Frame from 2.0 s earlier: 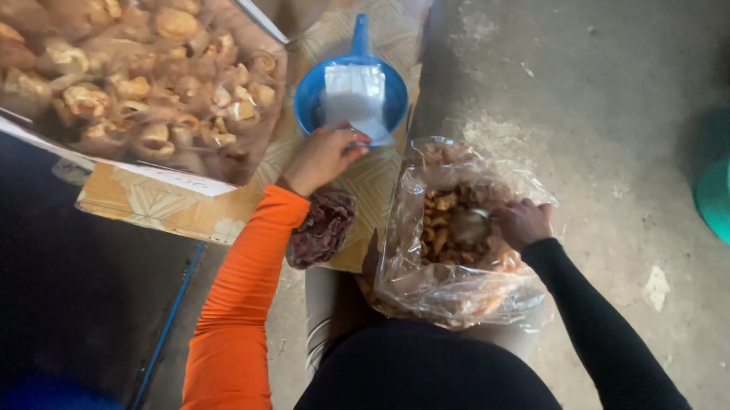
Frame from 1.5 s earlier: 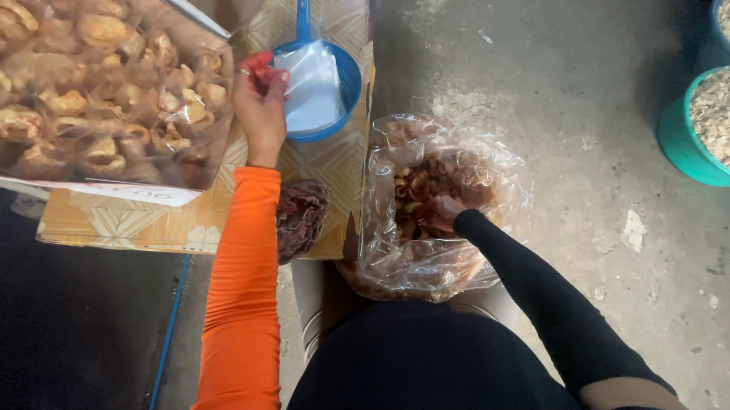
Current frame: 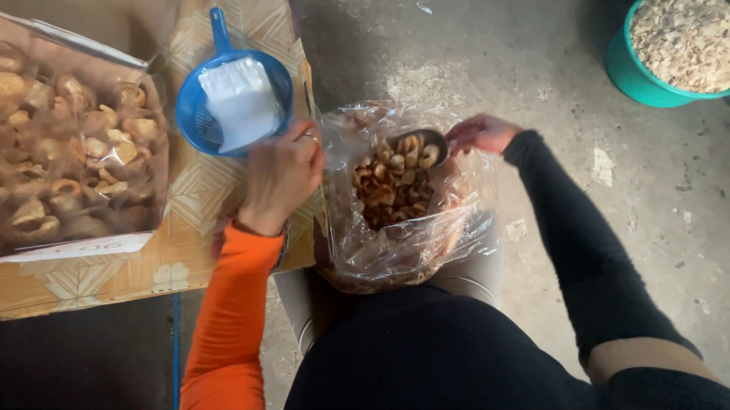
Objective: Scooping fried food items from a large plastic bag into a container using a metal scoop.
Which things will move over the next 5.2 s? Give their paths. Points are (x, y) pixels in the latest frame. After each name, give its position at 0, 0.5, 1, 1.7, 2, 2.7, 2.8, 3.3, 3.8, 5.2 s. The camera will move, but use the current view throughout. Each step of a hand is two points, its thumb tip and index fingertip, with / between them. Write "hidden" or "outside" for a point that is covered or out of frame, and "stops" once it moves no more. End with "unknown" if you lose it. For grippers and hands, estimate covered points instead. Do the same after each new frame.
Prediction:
metal scoop: (420, 149) (435, 135) (434, 148) (427, 153) (425, 157) (434, 137) (434, 130) (420, 130) (402, 135) (407, 140)
small clear plastic bag: (333, 154) (396, 188) (368, 198) (343, 166) (339, 162) (373, 190) (371, 189) (388, 196) (379, 194) (390, 200)
left hand: (322, 149)/(316, 153) (357, 148)/(351, 152) (362, 175)/(358, 183) (320, 159)/(324, 157) (310, 155)/(312, 151) (348, 166)/(343, 164) (368, 168)/(360, 163) (398, 177)/(392, 166) (382, 156)/(366, 158) (400, 184)/(392, 176)
right hand: (451, 147)/(445, 139) (463, 134)/(461, 127) (462, 145)/(460, 139) (456, 150)/(452, 145) (454, 154)/(449, 150) (466, 135)/(462, 126) (468, 127)/(464, 116) (439, 100)/(432, 98) (428, 110)/(422, 110) (417, 112)/(414, 114)

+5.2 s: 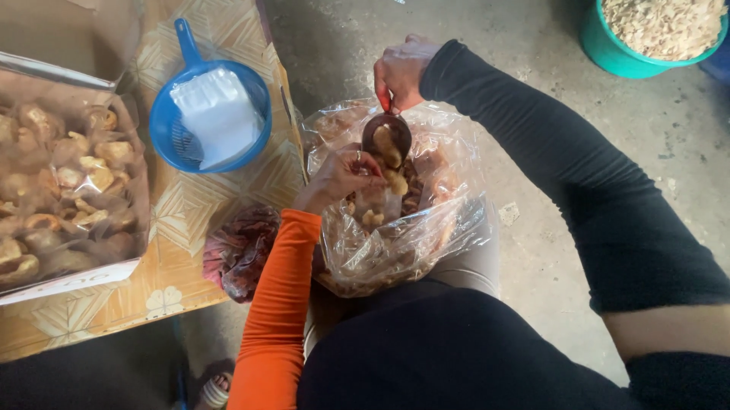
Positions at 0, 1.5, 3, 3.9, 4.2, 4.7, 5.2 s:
metal scoop: (387, 139) hidden (392, 192) stops
small clear plastic bag: (375, 202) (374, 199) (371, 179) (366, 180) (371, 182) (376, 188) (349, 199)
pale fried pork rind piece: hidden hidden (372, 166) (398, 118) (393, 122) (375, 167) hidden
left hand: (384, 185)/(376, 177) (380, 191)/(378, 186) (400, 201)/(385, 155) (393, 229)/(359, 171) (373, 230)/(370, 172) (371, 208)/(378, 169) (375, 189)/(367, 179)
right hand: (394, 109)/(392, 112) (378, 170)/(370, 166) (364, 161)/(364, 157) (412, 110)/(411, 106) (407, 109)/(401, 102) (392, 191)/(381, 191) (386, 129)/(380, 127)

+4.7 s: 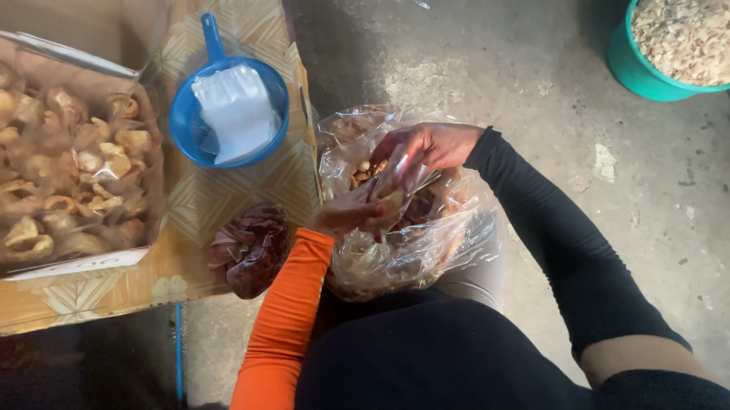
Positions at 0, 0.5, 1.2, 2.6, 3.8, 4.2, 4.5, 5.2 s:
metal scoop: (411, 194) (411, 194) (411, 194) (387, 204) (382, 218) (391, 209) (374, 219) (390, 212)
small clear plastic bag: (391, 191) (363, 200) outside hidden hidden hidden hidden hidden
small clear plastic bag: hidden hidden hidden (243, 108) (258, 129) (261, 136) (268, 119) (385, 201)
left hand: (384, 210)/(393, 171) (389, 192)/(382, 181) outside (237, 111)/(233, 101) (223, 132)/(218, 112) (257, 123)/(242, 120) (269, 112)/(273, 111) (414, 249)/(420, 207)
right hand: (408, 196)/(397, 195) (406, 133)/(400, 130) (420, 180)/(412, 172) (411, 193)/(411, 186) (393, 214)/(388, 209) (399, 203)/(393, 195) (393, 217)/(377, 213) (386, 182)/(378, 155)

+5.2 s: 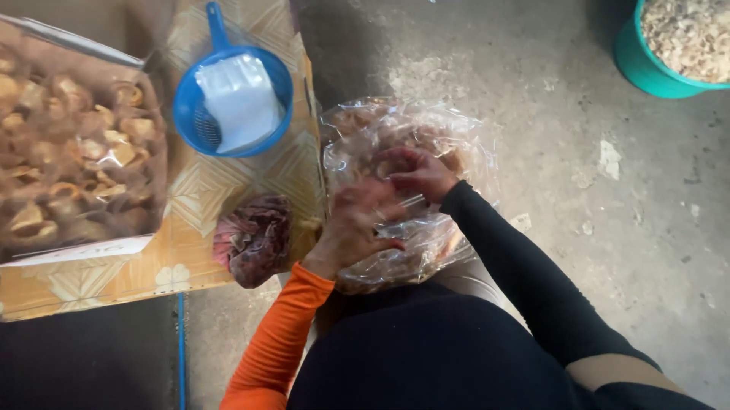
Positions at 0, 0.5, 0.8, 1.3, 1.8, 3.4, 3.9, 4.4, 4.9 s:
metal scoop: (399, 205) (399, 205) (399, 205) (387, 213) (391, 200) (397, 183) (420, 161) (449, 132) (417, 129)
small clear plastic bag: (382, 199) (300, 171) (206, 203) (336, 218) (315, 188) (356, 163) (355, 169) (389, 182) (395, 180)
long fried pork rind piece: hidden hidden hidden hidden hidden hidden hidden (450, 122) (405, 141)
left hand: (410, 247)/(416, 205) (266, 176)/(270, 177) (165, 214)/(164, 197) (289, 210)/(286, 207) (276, 211)/(273, 205) (350, 166)/(346, 160) (340, 175)/(332, 169) (393, 186)/(388, 181) (402, 177)/(399, 172)
right hand: (384, 179)/(376, 153) (355, 184)/(350, 176) (300, 246)/(292, 245) (405, 222)/(405, 213) (415, 196)/(407, 183) (413, 168)/(414, 164) (399, 196)/(396, 188) (485, 120)/(476, 113) (433, 101)/(433, 98)

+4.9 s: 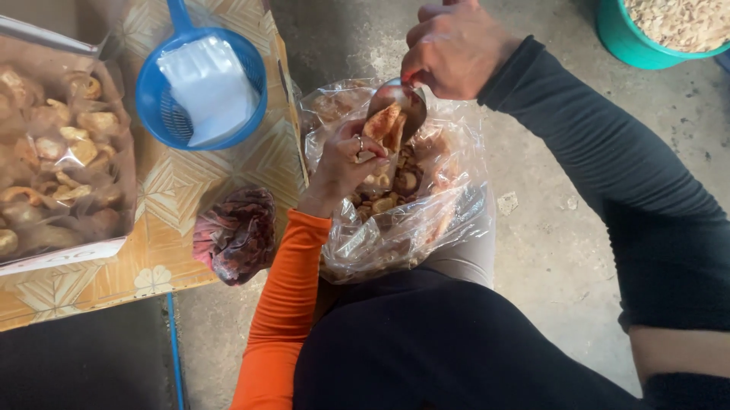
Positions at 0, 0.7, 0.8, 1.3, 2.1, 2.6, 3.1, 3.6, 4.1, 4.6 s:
metal scoop: (397, 110) (387, 168) stops
small clear plastic bag: (376, 165) (371, 186) (371, 181) (375, 173) (380, 181) (380, 179) (367, 180) (354, 206) (98, 190) outside
long fried pork rind piece: (384, 123) (382, 146) (377, 135) (377, 153) (387, 147) (389, 117) hidden hidden hidden hidden
left hand: (383, 162)/(380, 156) (377, 184)/(373, 180) (377, 172)/(374, 167) (399, 212)/(386, 168) (401, 227)/(382, 166) (393, 221)/(366, 149) (383, 197)/(373, 164) (347, 186)/(349, 166) unknown
right hand: (411, 79)/(411, 76) (408, 160)/(398, 145) (391, 170)/(381, 154) (359, 142)/(363, 139) (392, 161)/(378, 143) (390, 93)/(381, 90) (370, 149)/(371, 139) (354, 181)/(352, 174) (392, 135)/(382, 126) (405, 164)/(391, 154)

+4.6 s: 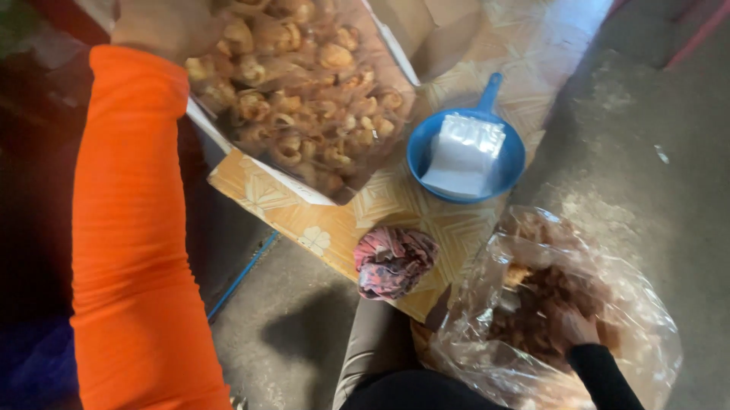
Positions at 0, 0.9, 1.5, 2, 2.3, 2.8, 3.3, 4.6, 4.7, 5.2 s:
metal scoop: (510, 301) (487, 317) (482, 316) (530, 302) (550, 306) (645, 292) (628, 301) (554, 336) stops
small clear plastic bag: hidden (451, 166) (460, 166) (541, 192) (533, 309) (522, 314) (552, 317) (534, 300) (536, 307) (555, 305)
left hand: (228, 15)/outside (436, 195)/(437, 188) (444, 134)/(447, 140) (532, 186)/(509, 198) (540, 283)/(526, 283) (553, 316)/(557, 309) (577, 318)/(571, 309) (547, 341)/(556, 270) (546, 344)/(552, 305) (542, 353)/(552, 282)
right hand: (542, 318)/(535, 298) (518, 320)/(521, 316) (497, 327)/(495, 319) (565, 316)/(559, 302) (585, 325)/(581, 315) (708, 307)/(700, 292) (662, 283)/(652, 275) (537, 285)/(541, 283) (543, 282)/(546, 277) (592, 304)/(579, 261)

